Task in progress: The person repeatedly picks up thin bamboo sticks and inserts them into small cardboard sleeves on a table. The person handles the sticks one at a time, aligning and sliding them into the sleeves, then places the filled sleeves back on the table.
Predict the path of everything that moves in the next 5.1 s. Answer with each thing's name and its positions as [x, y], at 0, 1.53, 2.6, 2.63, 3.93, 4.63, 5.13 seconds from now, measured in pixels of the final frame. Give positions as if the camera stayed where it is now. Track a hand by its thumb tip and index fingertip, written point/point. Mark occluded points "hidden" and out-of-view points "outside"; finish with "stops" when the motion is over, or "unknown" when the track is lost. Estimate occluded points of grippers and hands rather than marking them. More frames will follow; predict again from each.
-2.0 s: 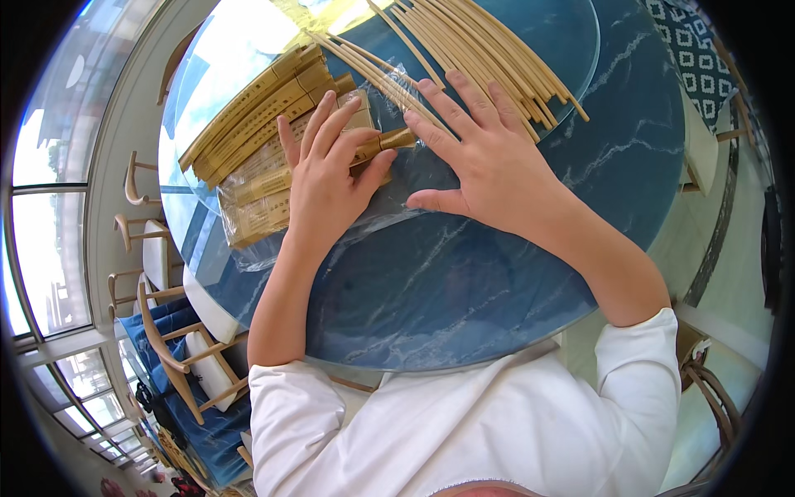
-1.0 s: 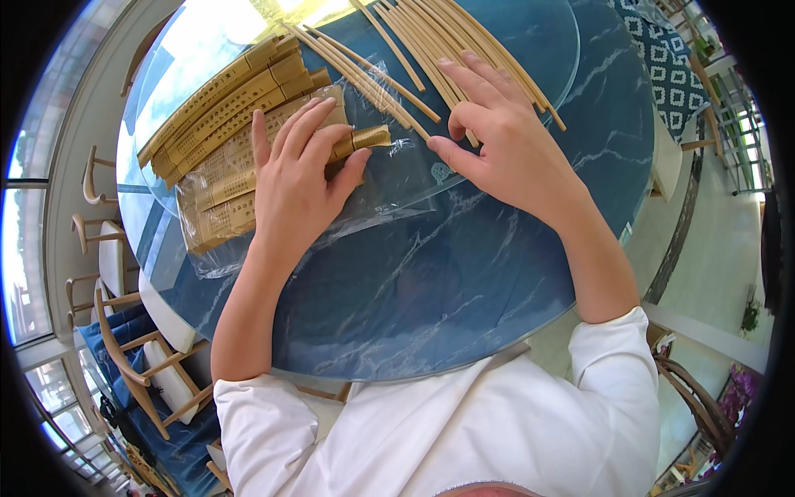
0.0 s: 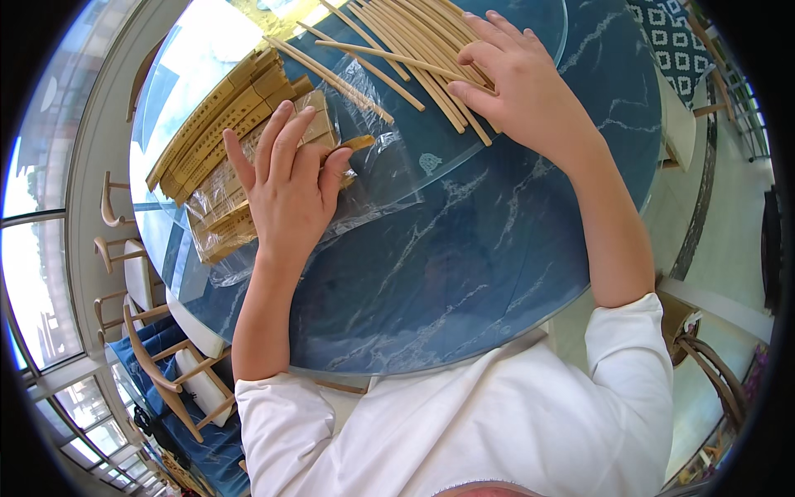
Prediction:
brown printed paper sleeve: [301, 169] [294, 175] [268, 176] [266, 175] [262, 179] [269, 182] [261, 182]
thin bamboo stick: [407, 60] [481, 66] [430, 78] [426, 80] [368, 112] [359, 134] [348, 133]
left hand: [344, 150]/[324, 158] [353, 154]/[336, 133] [307, 135]/[301, 132] [304, 135]/[299, 132] [299, 137]/[299, 135] [316, 143]/[312, 140] [305, 143]/[306, 142]
right hand: [467, 78]/[478, 71] [431, 93]/[430, 90] [456, 51]/[403, 80] [451, 56]/[399, 85] [420, 87]/[410, 61] [394, 128]/[387, 120] [390, 134]/[371, 127]

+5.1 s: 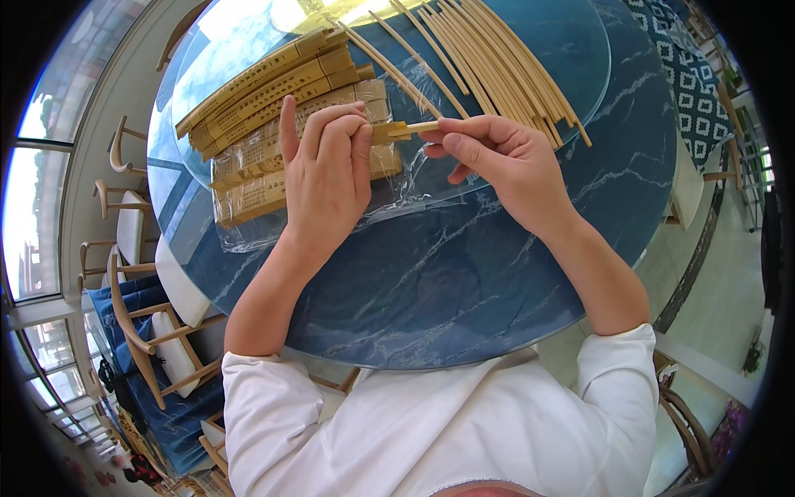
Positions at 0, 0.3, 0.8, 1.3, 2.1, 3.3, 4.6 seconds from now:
brown printed paper sleeve: [311, 153] [320, 155] [320, 155] [316, 159] [288, 96] [263, 60] [261, 50]
left hand: [363, 127]/[364, 126] [379, 136]/[375, 133] [365, 130]/[366, 127] [367, 133]/[366, 130] [309, 103]/[320, 71] [300, 91]/[270, 43] [288, 77]/[257, 38]
right hand: [449, 139]/[430, 129] [433, 159]/[416, 145] [439, 148]/[418, 131] [431, 166]/[408, 142] [459, 132]/[448, 97] [451, 151]/[440, 137] [450, 156]/[441, 144]

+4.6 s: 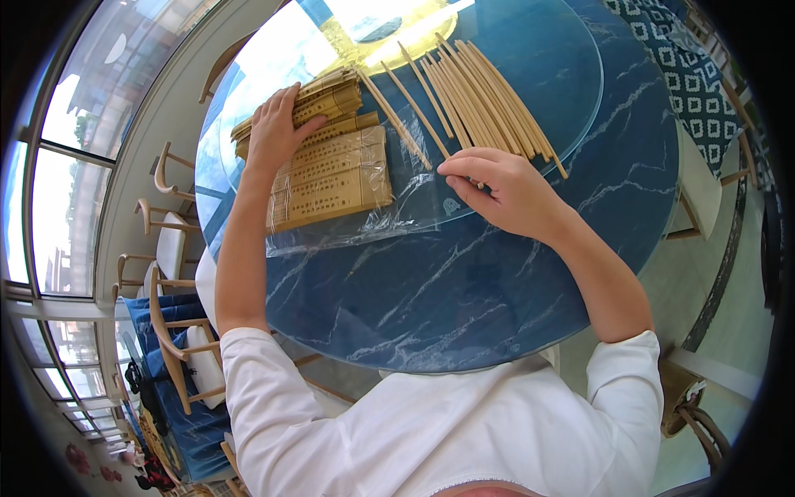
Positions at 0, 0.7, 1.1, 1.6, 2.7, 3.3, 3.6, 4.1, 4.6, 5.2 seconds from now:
brown printed paper sleeve: hidden hidden hidden hidden [440, 60] [392, 121] [370, 188] [363, 185] stops
thin bamboo stick: [419, 112] [419, 112] [419, 112] [419, 112] [419, 112] [419, 112] [419, 112] [419, 105] [513, 47] [521, 91]
left hand: [323, 119]/[293, 84] [361, 160]/[348, 134] [379, 161]/[373, 133] [388, 166]/[387, 141] [426, 163]/[378, 94] [361, 166]/[336, 117] [453, 175]/[441, 137] [420, 145]/[431, 140] [395, 139]/[418, 124] [416, 150]/[423, 126]
right hand: [453, 183]/[446, 174] [436, 212]/[425, 205] [431, 178]/[425, 168] [419, 160]/[423, 150] [522, 8]/[529, 9] [491, 100]/[494, 93] [449, 160]/[447, 148] [469, 146]/[478, 134] [622, 62]/[609, 56] [642, 73]/[626, 70]

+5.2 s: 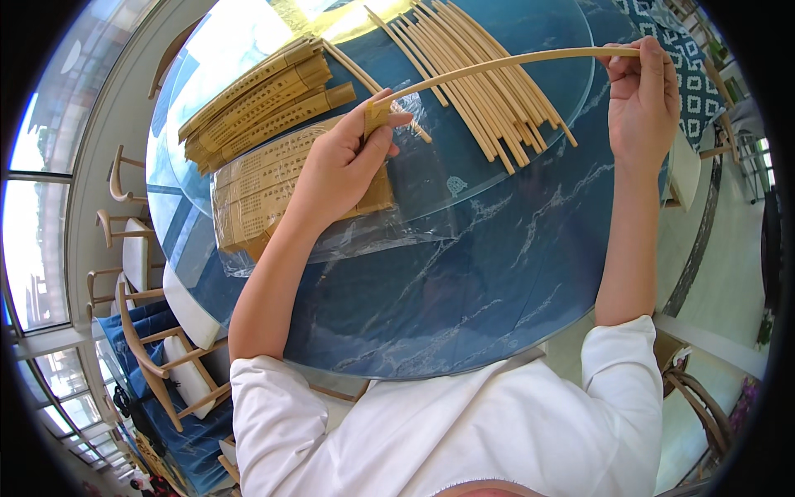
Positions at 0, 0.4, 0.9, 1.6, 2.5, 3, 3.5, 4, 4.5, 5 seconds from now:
thin bamboo stick: [515, 60] [521, 63] [525, 66] [534, 77] [532, 85] [517, 84] [494, 88] [467, 95] [454, 130] [453, 125]
left hand: [389, 129]/[396, 100] [390, 130]/[398, 114] [389, 129]/[381, 117] [396, 140]/[397, 117] [401, 148]/[408, 113] [396, 147]/[406, 112] [392, 139]/[402, 109] [380, 138]/[396, 104] [405, 152]/[424, 118] [403, 152]/[421, 116]
right hand: [651, 53]/[634, 47] [651, 53]/[634, 47] [662, 58]/[646, 51] [673, 66]/[654, 53] [665, 60]/[649, 51] [628, 27]/[613, 63] [591, 35]/[579, 71] [541, 51]/[556, 93] [466, 112]/[479, 109] [470, 123]/[471, 111]

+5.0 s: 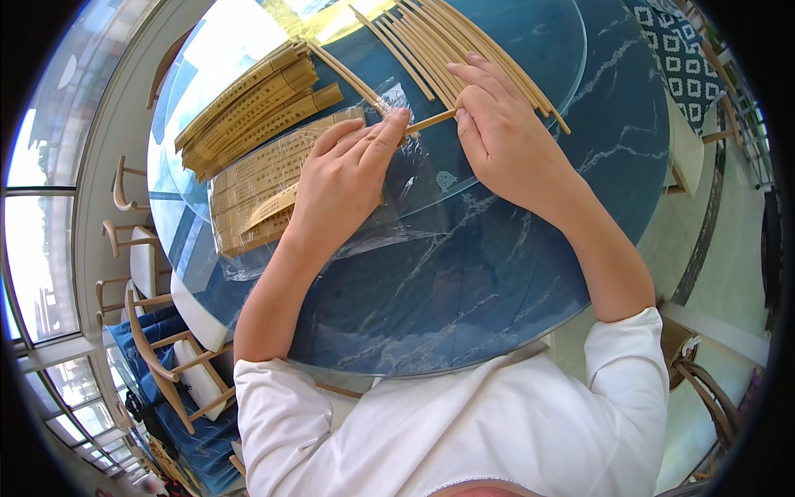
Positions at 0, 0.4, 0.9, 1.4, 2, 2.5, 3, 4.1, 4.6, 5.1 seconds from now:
brown printed paper sleeve: [317, 176] [319, 188] [307, 179] [303, 173] [303, 167] [297, 163] [289, 160] [289, 163] [307, 167] [308, 169]
thin bamboo stick: [430, 121] [418, 146] hidden hidden hidden hidden hidden hidden hidden hidden
thin bamboo stick: [361, 89] [361, 89] [361, 89] [458, 34] [505, 61] [511, 61] [505, 56] [437, 69] [405, 116] [406, 125]
left hand: [392, 149]/[407, 112] [395, 157]/[416, 116] [382, 134]/[394, 95] [379, 140]/[381, 105] [372, 138]/[375, 121] [367, 121]/[355, 116] [349, 111]/[343, 101] [357, 124]/[350, 96] [382, 134]/[387, 100] [381, 145]/[392, 107]
right hand: [457, 116]/[459, 104] [423, 146]/[417, 127] [424, 131]/[436, 119] [554, 30]/[544, 27] [639, 31]/[631, 33] [654, 36]/[645, 32] [658, 36]/[649, 31] [546, 27]/[537, 28] [435, 127]/[431, 97] [430, 141]/[429, 121]

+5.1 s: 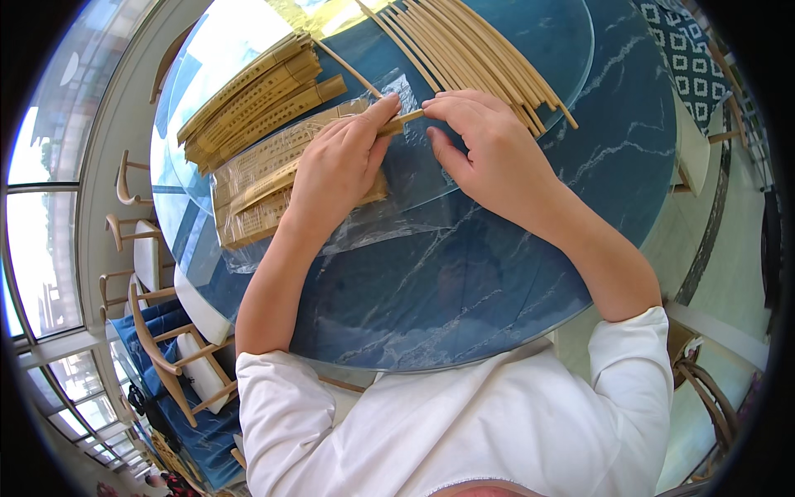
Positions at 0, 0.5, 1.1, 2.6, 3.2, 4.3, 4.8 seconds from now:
brown printed paper sleeve: [311, 162] [312, 163] [317, 163] [308, 127] [269, 123] stops
left hand: [384, 137]/[395, 99] [392, 141]/[403, 101] [393, 154]/[369, 97] [305, 133]/[304, 107] [273, 122]/[263, 109] [325, 132]/[319, 111] [319, 136]/[313, 115]
right hand: [434, 133]/[433, 113] [423, 153]/[418, 120] [412, 165]/[421, 113] [426, 107]/[408, 86] [348, 76]/[349, 71] [389, 103]/[386, 89] [375, 105]/[373, 86]

